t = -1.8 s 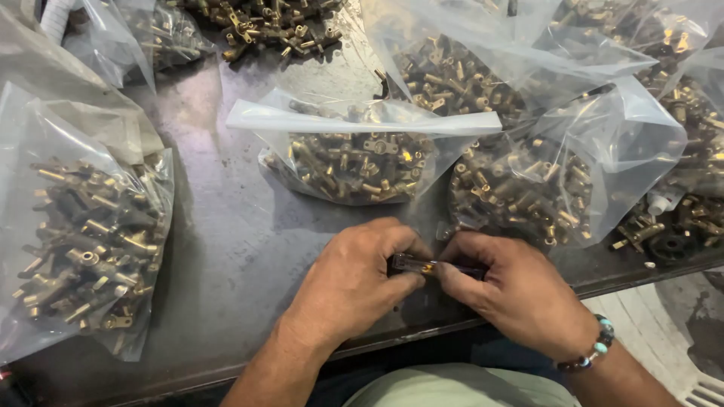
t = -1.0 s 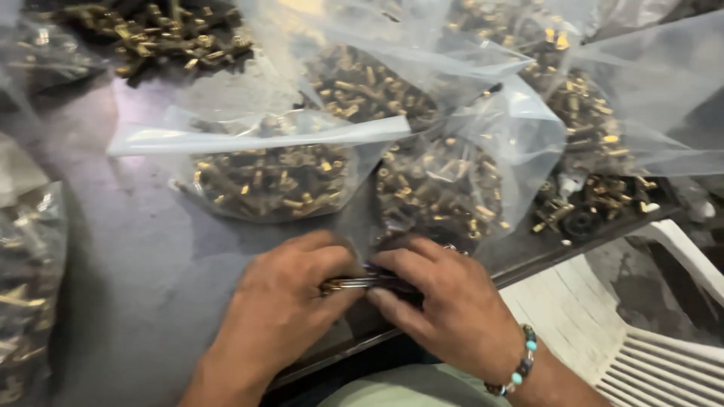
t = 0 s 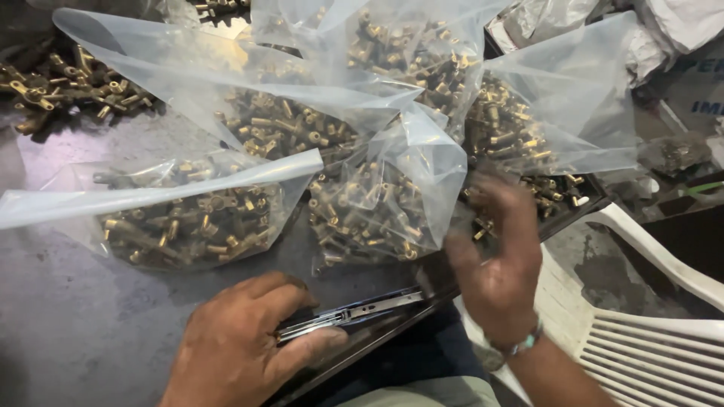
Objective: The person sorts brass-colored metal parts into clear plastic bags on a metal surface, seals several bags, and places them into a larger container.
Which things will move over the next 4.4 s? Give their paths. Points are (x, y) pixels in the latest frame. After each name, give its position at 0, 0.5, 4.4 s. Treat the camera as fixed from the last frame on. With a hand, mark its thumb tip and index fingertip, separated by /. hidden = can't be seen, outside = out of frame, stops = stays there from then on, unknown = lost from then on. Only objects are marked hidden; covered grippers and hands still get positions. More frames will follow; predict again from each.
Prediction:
open clear bag of brass parts: (518, 122) (518, 122) (587, 81)
right hand: (449, 231)/(475, 184) (388, 146)/(470, 48) outside

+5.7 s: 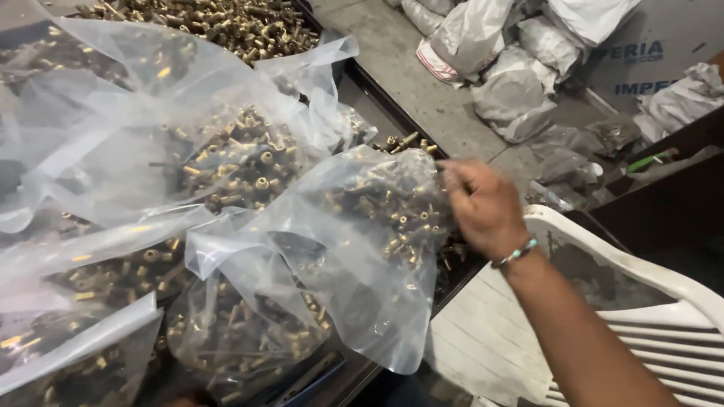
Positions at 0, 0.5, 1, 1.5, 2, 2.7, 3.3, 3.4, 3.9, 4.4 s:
blue and steel plier stapler: hidden hidden (300, 387) outside outside hidden hidden hidden hidden outside
right hand: (442, 175)/(438, 162) (457, 126)/(454, 113) (443, 151)/(441, 103) outside outside unknown

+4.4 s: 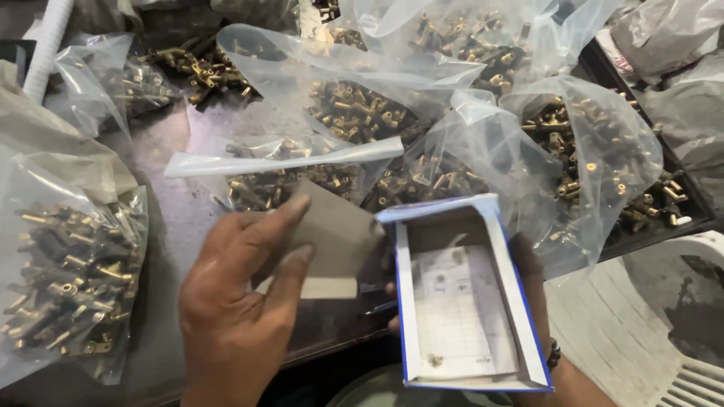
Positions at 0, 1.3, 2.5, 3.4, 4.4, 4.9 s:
large blue Kangaro cardboard box: (464, 296) (435, 308) (437, 306) (435, 303) (383, 306) (332, 284)
stained white paper slip: (458, 314) (429, 330) (336, 316) (335, 317) (365, 307) (307, 319)
left hand: (314, 256)/(301, 199) (419, 330)/(422, 256) (295, 287)/(294, 275) (298, 289)/(297, 279) (357, 251)/(353, 256) (295, 338)/(240, 260)
right hand: (534, 226)/(410, 240) (484, 255)/(410, 258) (484, 247)/(432, 249) (481, 239)/(428, 237) (447, 262)/(399, 259) (359, 281)/(352, 253)

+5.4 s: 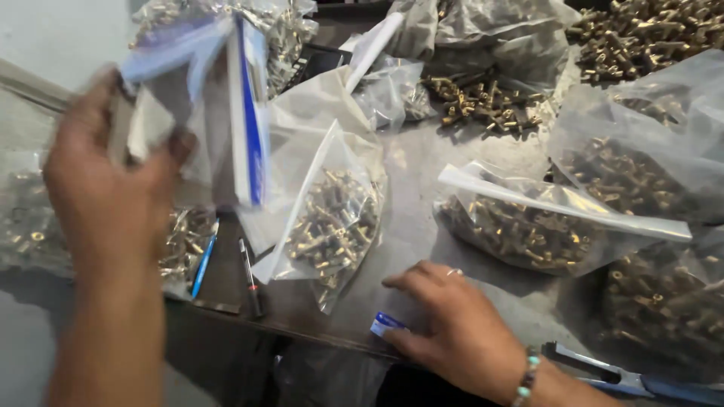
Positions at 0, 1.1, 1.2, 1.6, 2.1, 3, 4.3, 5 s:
large blue Kangaro cardboard box: (192, 113) (320, 99) (320, 99) hidden hidden hidden hidden hidden
small blue staple box: (388, 327) (465, 300) (491, 325) (561, 318) (551, 325) (575, 348) (579, 346) (573, 339)
left hand: (192, 140)/(131, 84) (384, 214)/(388, 175) (483, 321)/(498, 268) (544, 332)/(542, 304) (524, 330)/(526, 309) (562, 350)/(571, 322) (578, 374)/(577, 323) (537, 332)/(542, 313)
right hand: (392, 325)/(388, 285) (476, 314)/(464, 295) (505, 330)/(489, 311) (566, 336)/(551, 320) (565, 339)/(552, 324) (568, 363)/(542, 335) (582, 359)/(568, 325) (580, 360)/(575, 326)

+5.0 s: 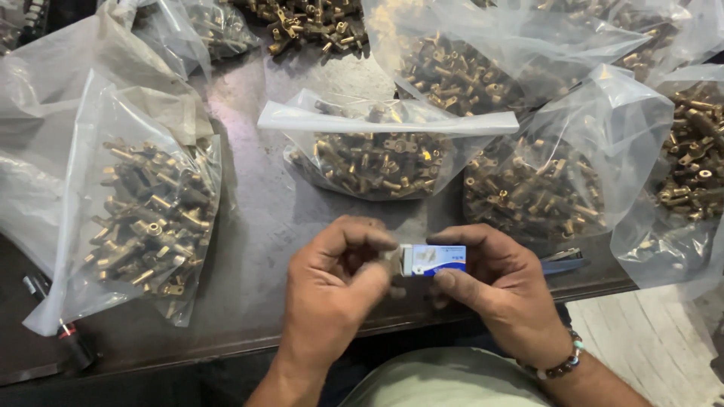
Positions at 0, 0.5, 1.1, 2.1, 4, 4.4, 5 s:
small blue staple box: (434, 260) (427, 255) (425, 262) (422, 260) (538, 298) outside outside
left hand: (393, 268)/(393, 247) (382, 275)/(388, 248) (394, 284)/(389, 255) (392, 276)/(387, 245) (360, 270)/(357, 253) (320, 255)/(319, 241) (399, 255)/(401, 231)
right hand: (443, 279)/(437, 245) (438, 270)/(429, 242) (431, 270)/(423, 243) (425, 274)/(419, 252) (542, 313)/(536, 283) outside outside

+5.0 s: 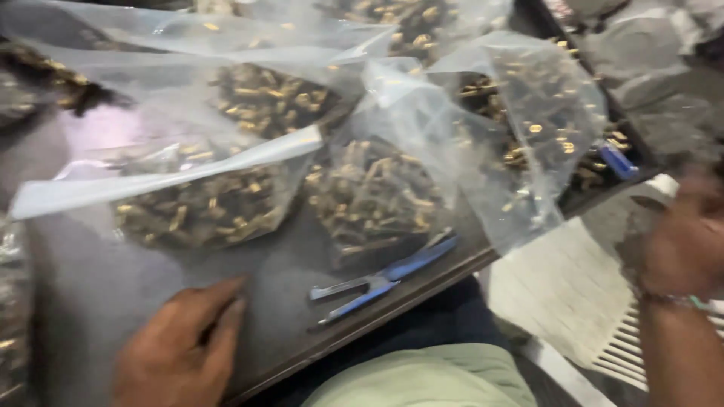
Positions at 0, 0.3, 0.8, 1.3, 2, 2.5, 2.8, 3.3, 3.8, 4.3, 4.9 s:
blue and steel plier stapler: (382, 283) (382, 283) (384, 295) (384, 303) (399, 328) (406, 326) (405, 331) (396, 334) (402, 348) stops
strip of staples: (238, 317) (243, 316) (237, 294) stops
strip of staples: hidden hidden hidden hidden hidden hidden (191, 323) (299, 337) hidden hidden (359, 314)
left hand: (243, 312)/(239, 284) (242, 333)/(227, 306) (322, 324)/(323, 296) (331, 332)/(327, 315) (183, 345)/(172, 299) (212, 335)/(192, 304) (198, 340)/(182, 314) (275, 358)/(276, 328) (349, 344)/(375, 311) (356, 351)/(369, 314) (351, 354)/(373, 327)
right hand: (689, 171)/(684, 175) (420, 308)/(416, 277) (431, 292)/(419, 274) (431, 300)/(429, 285) (392, 331)/(369, 303) (400, 289)/(389, 331) (401, 297)/(393, 339) (401, 328)/(362, 306) (396, 347)/(352, 333) (391, 342)/(358, 346) (392, 341)/(349, 314)

